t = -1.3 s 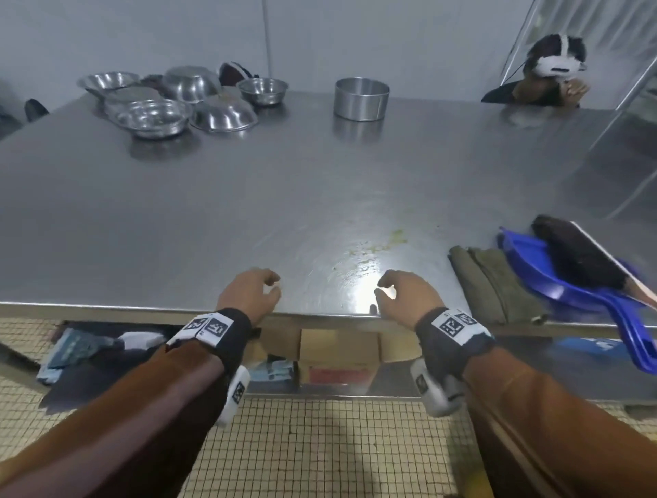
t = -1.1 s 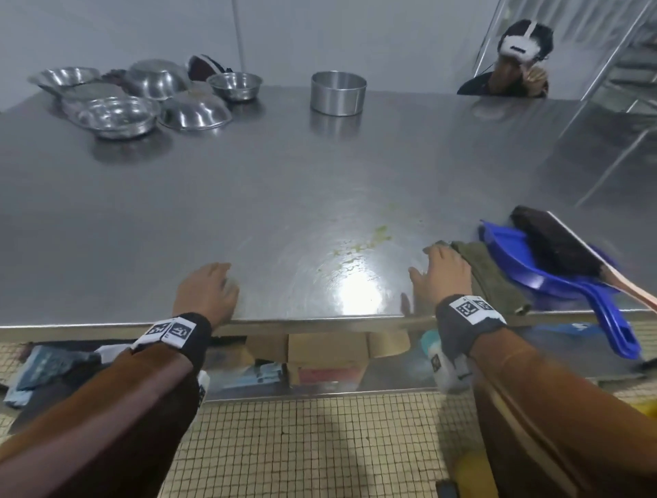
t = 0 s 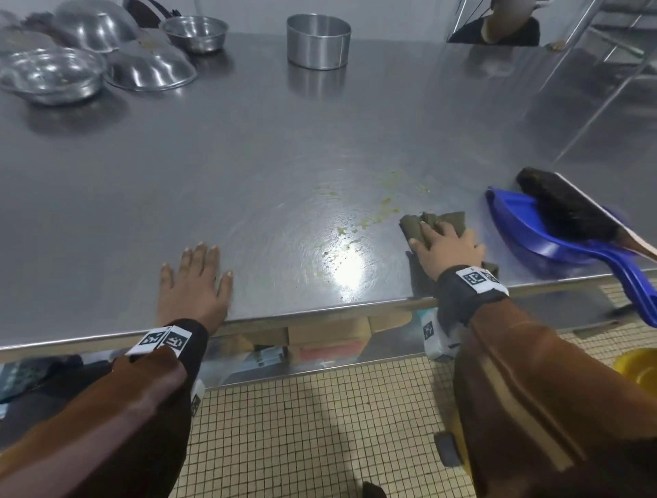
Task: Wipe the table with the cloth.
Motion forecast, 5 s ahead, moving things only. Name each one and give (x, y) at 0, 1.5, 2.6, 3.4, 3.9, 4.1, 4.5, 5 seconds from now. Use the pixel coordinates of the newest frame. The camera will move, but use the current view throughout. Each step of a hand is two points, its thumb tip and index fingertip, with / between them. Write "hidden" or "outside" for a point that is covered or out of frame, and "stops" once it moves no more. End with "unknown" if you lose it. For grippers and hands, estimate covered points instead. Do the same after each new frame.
olive green cloth: (439, 236) (331, 247) (290, 280) (439, 214) (388, 174) (340, 194) (358, 281) (332, 240)
right hand: (413, 238)/(424, 219) (306, 243)/(319, 224) (255, 302)/(262, 267) (420, 224)/(433, 212) (371, 200)/(368, 183) (325, 205)/(320, 194) (334, 297)/(322, 277) (311, 239)/(320, 220)

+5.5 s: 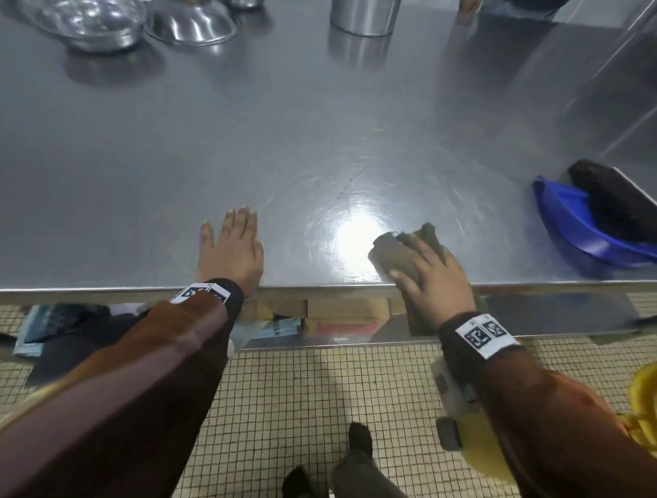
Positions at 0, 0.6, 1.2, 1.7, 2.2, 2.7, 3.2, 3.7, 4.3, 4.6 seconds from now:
olive green cloth: (409, 263) (389, 268) (308, 242) (436, 247) (331, 251) (454, 237) (362, 238) (417, 194) (441, 138) (382, 125)
left hand: (255, 237)/(250, 208) (255, 235)/(250, 207) (254, 235)/(249, 206) (253, 236)/(250, 207) (253, 236)/(251, 208) (253, 237)/(249, 209) (256, 236)/(250, 207) (271, 238)/(252, 208) stops
right hand: (389, 270)/(391, 244) (367, 298)/(352, 270) (274, 251)/(286, 218) (417, 250)/(427, 229) (304, 260)/(314, 228) (411, 247)/(448, 222) (317, 254)/(345, 216) (413, 205)/(418, 181) (433, 182)/(432, 160) (360, 130)/(370, 119)

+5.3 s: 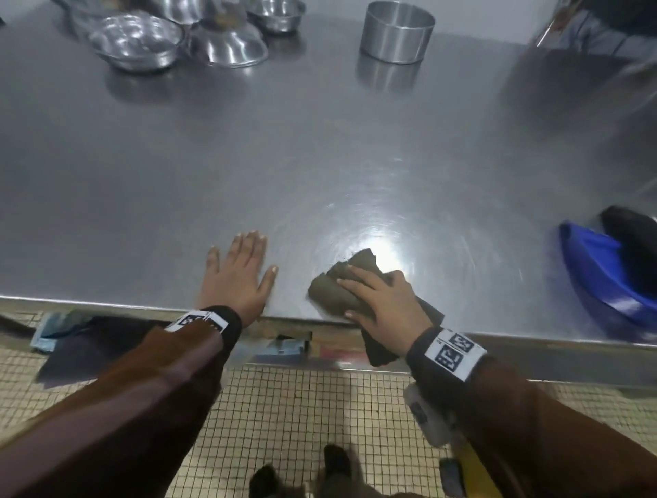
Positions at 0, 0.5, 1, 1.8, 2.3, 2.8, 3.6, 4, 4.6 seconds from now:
olive green cloth: (364, 296) (341, 277) (375, 273) (367, 281) (351, 248) (392, 298) (424, 158) (381, 174) (316, 199)
right hand: (343, 305)/(334, 274) (310, 288)/(326, 253) (347, 273)/(364, 249) (343, 288)/(346, 255) (311, 261)/(336, 227) (377, 313)/(382, 276) (402, 195)/(406, 184) unknown

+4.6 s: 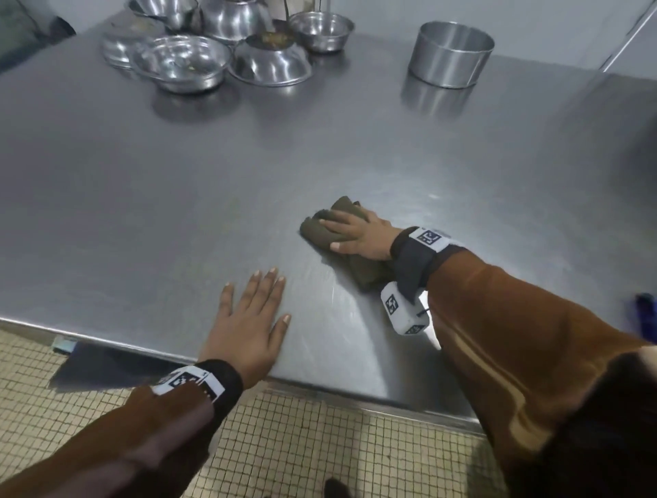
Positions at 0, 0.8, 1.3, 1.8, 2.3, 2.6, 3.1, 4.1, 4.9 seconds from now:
olive green cloth: (344, 238) (378, 344) (389, 363) (447, 355) (383, 398) (361, 345) (380, 330) (259, 290) (216, 285)
left hand: (291, 316)/(280, 271) (285, 312)/(280, 274) (283, 312)/(282, 274) (285, 312)/(282, 274) (285, 313)/(282, 275) (284, 312)/(281, 274) (278, 308)/(271, 268) (95, 271)/(104, 238) (90, 269)/(103, 237)
right hand: (330, 243)/(320, 219) (371, 328)/(369, 296) (361, 372)/(377, 333) (418, 342)/(438, 315) (370, 393)/(378, 342) (336, 341)/(351, 310) (345, 329)/(376, 303) (232, 281)/(265, 259) (184, 277)/(217, 256)

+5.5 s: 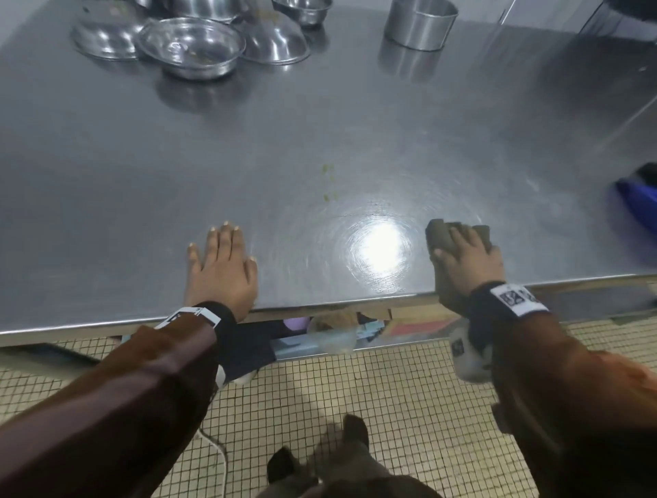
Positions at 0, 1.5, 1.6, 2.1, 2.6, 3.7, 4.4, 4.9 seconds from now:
olive green cloth: (456, 252) (428, 237) (407, 235) (379, 282) (343, 277) (351, 150) (338, 285) (291, 266)
right hand: (437, 248)/(447, 228) (404, 240)/(422, 220) (387, 234)/(401, 217) (371, 306)/(367, 268) (322, 296)/(324, 264) (337, 155)/(337, 146) (325, 300)/(300, 279) (266, 285)/(266, 250)

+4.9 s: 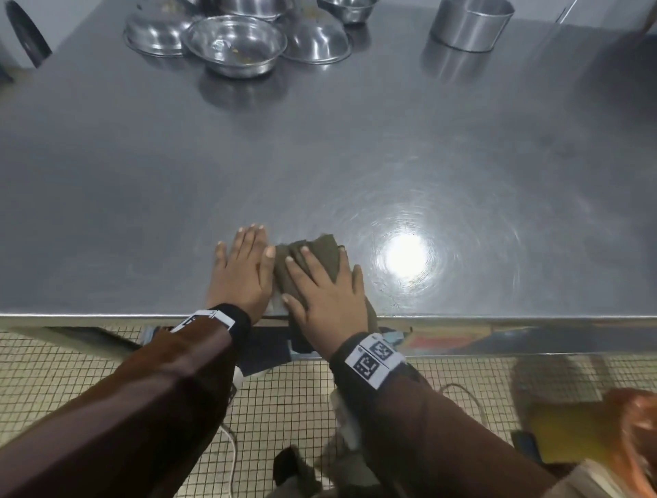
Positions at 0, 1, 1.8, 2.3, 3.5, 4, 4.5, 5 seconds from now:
olive green cloth: (313, 275) (453, 274) (508, 263) (385, 295) (410, 263) (461, 161) (376, 108) (395, 219)
left hand: (269, 250)/(262, 226) (291, 266)/(266, 227) stops
right hand: (287, 292)/(289, 257) (436, 284)/(443, 255) (500, 252)/(504, 236) (373, 315)/(361, 279) (394, 270)/(387, 240) (452, 187)/(453, 165) (351, 120)/(354, 107) (394, 239)/(367, 219)

